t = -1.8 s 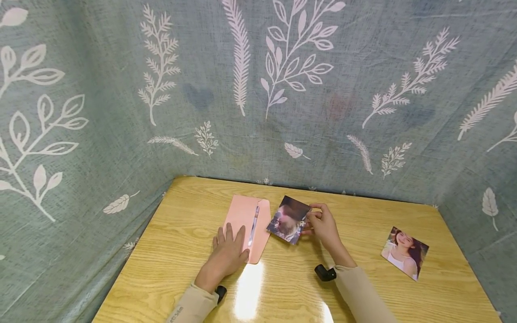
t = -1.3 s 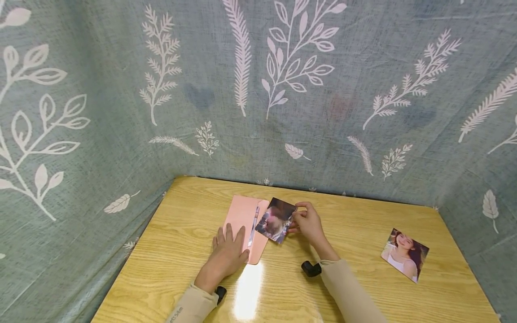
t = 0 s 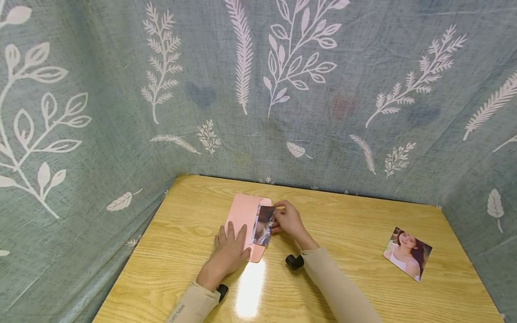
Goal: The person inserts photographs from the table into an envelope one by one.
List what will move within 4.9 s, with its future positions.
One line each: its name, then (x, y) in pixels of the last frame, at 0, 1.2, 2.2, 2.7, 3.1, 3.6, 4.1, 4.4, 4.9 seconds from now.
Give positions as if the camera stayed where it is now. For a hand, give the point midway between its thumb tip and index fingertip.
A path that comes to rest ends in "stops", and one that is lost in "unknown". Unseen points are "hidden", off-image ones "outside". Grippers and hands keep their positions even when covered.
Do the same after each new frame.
right hand: (268, 210) (260, 209) (263, 214) (261, 213) (258, 213) (256, 213) (254, 214) (259, 215) (293, 216)

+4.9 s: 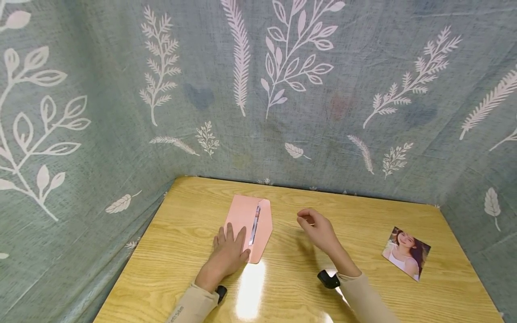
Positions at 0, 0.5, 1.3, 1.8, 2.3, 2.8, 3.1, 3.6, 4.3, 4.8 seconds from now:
photograph of woman in white top: (406, 252) (406, 252) (406, 252) (406, 252) (406, 253) (407, 253) (404, 254) (390, 250) (356, 238) (325, 227)
right hand: (291, 217) (343, 219) (401, 226) (419, 241) (416, 252) (418, 249) (422, 247) (408, 240) (374, 226) (343, 214)

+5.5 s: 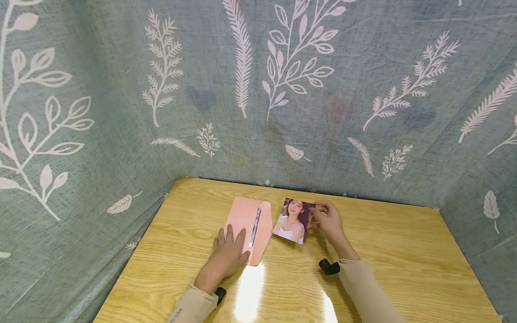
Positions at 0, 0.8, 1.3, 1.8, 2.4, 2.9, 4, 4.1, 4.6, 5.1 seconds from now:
photograph of woman in white top: (293, 221) (273, 222) (267, 225) (263, 228) (259, 228) stops
right hand: (308, 206) (286, 209) (278, 211) (269, 212) (261, 211) (258, 212) (263, 217) (262, 216) (259, 215) (256, 215)

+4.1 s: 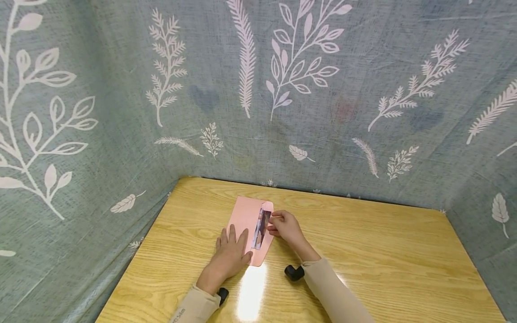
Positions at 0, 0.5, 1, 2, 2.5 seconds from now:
right hand: (265, 217) (262, 215) (259, 215) (255, 214) (255, 215)

